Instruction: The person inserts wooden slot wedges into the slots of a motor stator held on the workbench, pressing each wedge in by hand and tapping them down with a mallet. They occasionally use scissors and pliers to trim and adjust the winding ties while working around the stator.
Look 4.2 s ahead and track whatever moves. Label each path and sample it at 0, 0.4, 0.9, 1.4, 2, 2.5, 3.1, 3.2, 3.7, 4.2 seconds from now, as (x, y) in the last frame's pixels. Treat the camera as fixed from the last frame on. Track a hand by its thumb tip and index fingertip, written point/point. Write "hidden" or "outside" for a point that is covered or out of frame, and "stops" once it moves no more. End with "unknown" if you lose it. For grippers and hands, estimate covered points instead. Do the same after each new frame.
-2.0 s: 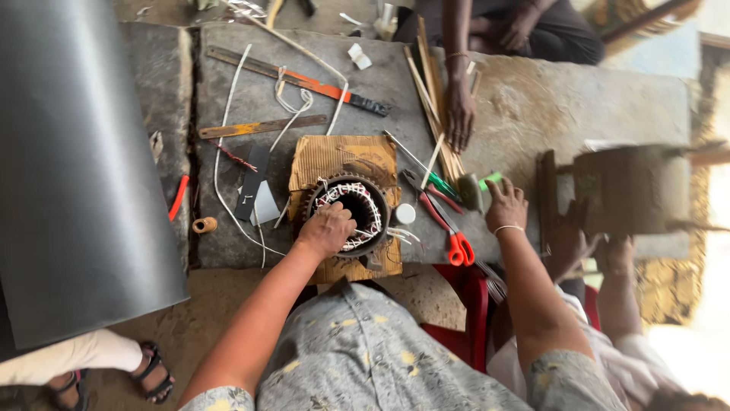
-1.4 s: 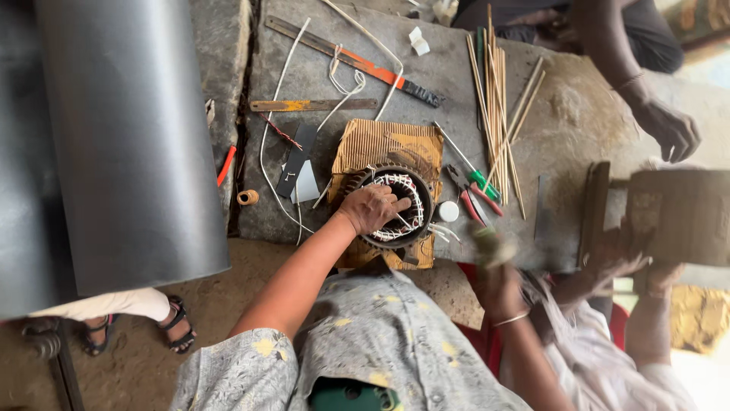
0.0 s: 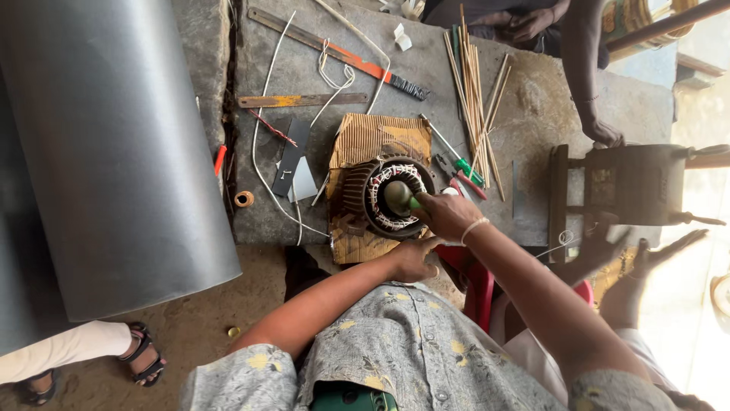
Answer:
green-handled mallet: (404, 200) (414, 173) (416, 187) (414, 194) (407, 189) (429, 201) (474, 164) (476, 165) (482, 176) (482, 176)
motor stator with laced windings: (392, 198) (394, 195) (392, 195) (392, 195) (393, 191) (377, 186) (354, 184) (352, 184) (361, 188) (366, 206)
small white-lidded jar: (449, 193) (449, 193) (449, 193) (449, 193) (449, 193) (449, 193) (449, 193) (449, 193) (430, 223) (412, 252)
short wooden slot wedge: hidden (425, 223) (423, 223) (424, 222) (426, 220) (407, 215) hidden hidden hidden hidden
left hand: (435, 271)/(441, 234) (435, 279)/(445, 241) (425, 277)/(435, 262) (426, 275)/(434, 273) (428, 273)/(436, 266) (419, 260)/(422, 248) (391, 240)/(388, 227) (388, 235)/(386, 225) (375, 241)/(387, 235) (338, 272)/(351, 267)
right hand: (412, 212)/(421, 203) (425, 190)/(427, 189) (424, 199)/(427, 194) (421, 208)/(430, 203) (417, 201)/(431, 197) (430, 216)/(438, 210) (463, 180)/(477, 156) (463, 173)/(483, 151) (405, 189)/(403, 190) (405, 237)/(408, 235)

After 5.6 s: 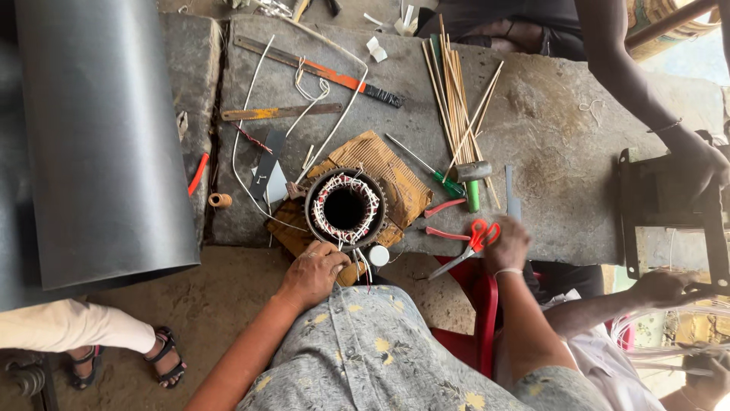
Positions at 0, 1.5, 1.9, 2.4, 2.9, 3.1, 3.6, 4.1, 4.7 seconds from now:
motor stator with laced windings: (346, 208) (351, 207) (351, 207) (351, 207) (354, 202) (354, 204) (368, 209) stops
orange-handled scissors: (473, 245) (464, 152) stops
red-handled pliers: (436, 220) (447, 229) (484, 238) (480, 207) (417, 170) stops
left hand: (341, 266)/(345, 263) (350, 264)/(352, 260) (351, 261)/(353, 257) (350, 261)/(356, 256) (354, 263)/(359, 248) (358, 256)/(373, 250) (360, 235)/(354, 239) (370, 244)/(360, 237) (372, 244)/(363, 236)
right hand: (483, 229)/(496, 212) (448, 237)/(457, 220) (472, 234)/(489, 237) (472, 192)/(484, 178) (367, 234)/(351, 226) (367, 247)/(357, 233) (379, 257)/(375, 253) (375, 268)/(376, 263) (379, 226)/(386, 225)

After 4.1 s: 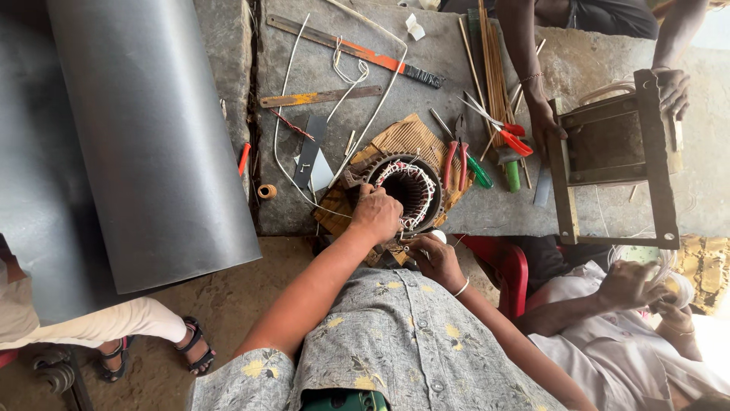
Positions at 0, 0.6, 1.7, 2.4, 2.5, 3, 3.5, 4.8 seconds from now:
left hand: (402, 227)/(391, 221) (404, 227)/(394, 220) (403, 226)/(399, 214) (390, 218)/(383, 229) (392, 215)/(389, 224) (391, 217)/(387, 219) (387, 213)/(392, 218) (401, 220)/(393, 223)
right hand: (410, 250)/(411, 245) (409, 208)/(416, 208) (425, 204)/(430, 197) (404, 206)/(412, 206) (404, 205)/(412, 202) (405, 207)/(413, 207) (409, 212)/(410, 210) (410, 205)/(412, 205)

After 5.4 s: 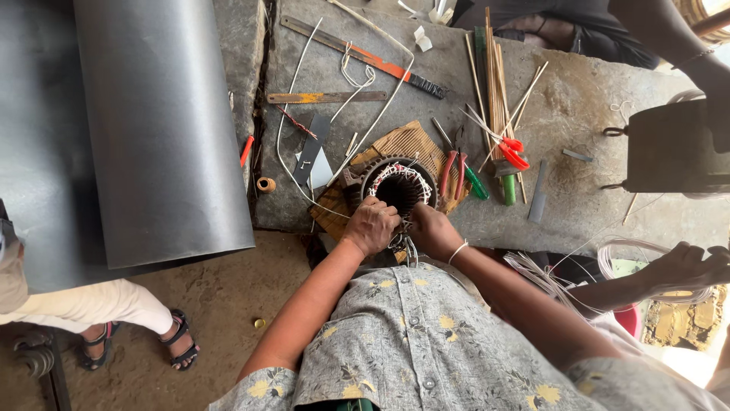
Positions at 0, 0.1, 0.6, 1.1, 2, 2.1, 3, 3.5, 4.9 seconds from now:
green-handled mallet: (508, 178) (508, 178) (508, 178) (508, 178) (493, 194) (494, 208) (432, 228) (419, 235) (419, 193)
motor stator with laced windings: (398, 193) (397, 193) (391, 193) (380, 205) (386, 202) (391, 199) (408, 200) (405, 198) (394, 199)
short wooden slot wedge: hidden hidden (410, 217) (384, 222) (391, 216) (395, 212) (405, 211) (411, 210) hidden
left hand: (392, 220)/(392, 226) (392, 222)/(391, 227) (410, 226)/(411, 213) (370, 227)/(360, 218) (384, 218)/(375, 204) (389, 215)/(377, 201) (411, 199)/(402, 203) (406, 195)/(401, 201) (416, 263)/(415, 261)
right hand: (410, 223)/(415, 218) (415, 216)/(420, 211) (421, 213)/(418, 223) (452, 168)/(464, 160) (488, 198)/(498, 198) (492, 218)/(492, 219) (436, 246)/(442, 234) (425, 254)/(429, 242) (420, 210)/(431, 217)

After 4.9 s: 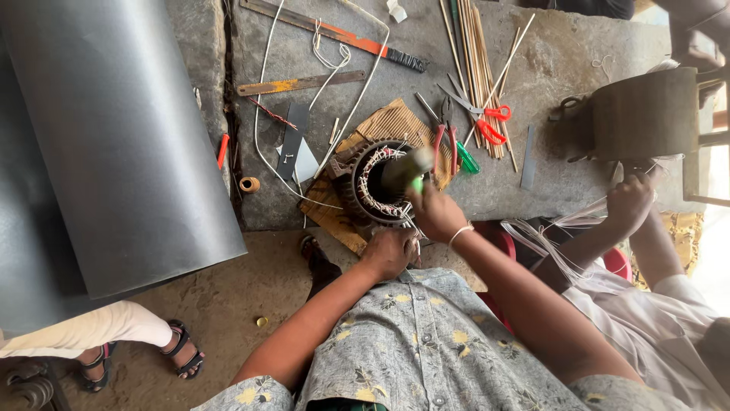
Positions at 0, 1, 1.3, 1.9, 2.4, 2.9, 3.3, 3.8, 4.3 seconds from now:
green-handled mallet: (409, 174) (419, 183) (474, 167) (484, 164) stops
orange-handled scissors: (481, 115) (481, 115) (481, 115) (481, 115) (481, 115) (479, 128) (504, 132) (465, 215) (464, 186)
left hand: (413, 244)/(412, 242) (397, 233)/(395, 234) (375, 226)/(375, 234) (377, 205)/(373, 206) (354, 205)/(362, 197) (366, 226)/(366, 218) (370, 220)/(367, 215) (381, 213)/(377, 202) (384, 210)/(382, 201)
right hand: (411, 190)/(422, 196) (412, 198)/(421, 185) (458, 180)/(467, 175) (386, 206)/(376, 190) (466, 153)/(466, 142) (468, 147)/(481, 117) (495, 139)/(488, 130) (481, 226)/(460, 213) (485, 193)/(469, 172)

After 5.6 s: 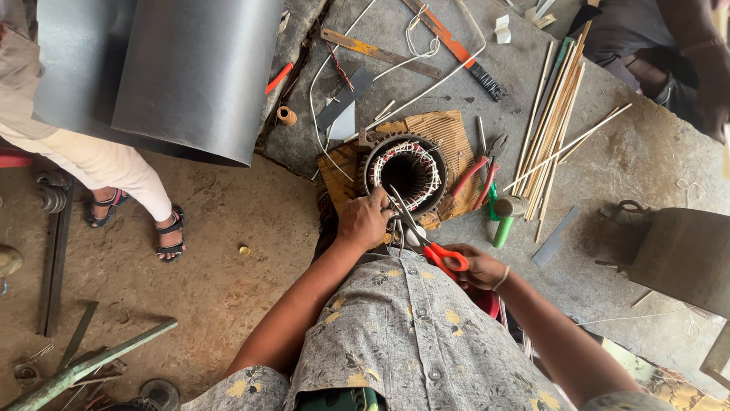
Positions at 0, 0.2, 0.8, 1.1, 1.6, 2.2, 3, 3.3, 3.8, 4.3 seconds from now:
orange-handled scissors: (429, 245) (423, 243) (450, 270) (444, 268) (441, 265) (421, 249) (407, 242) (445, 234) (462, 243) (463, 241)
right hand: (448, 259)/(433, 256) (441, 254)/(426, 254) (475, 276)/(455, 282) (468, 274)/(451, 289) (468, 273)/(442, 280) (440, 263)/(420, 263) (417, 260)/(402, 250) (450, 256)/(426, 238) (449, 260)/(453, 255) (472, 270)/(481, 239)

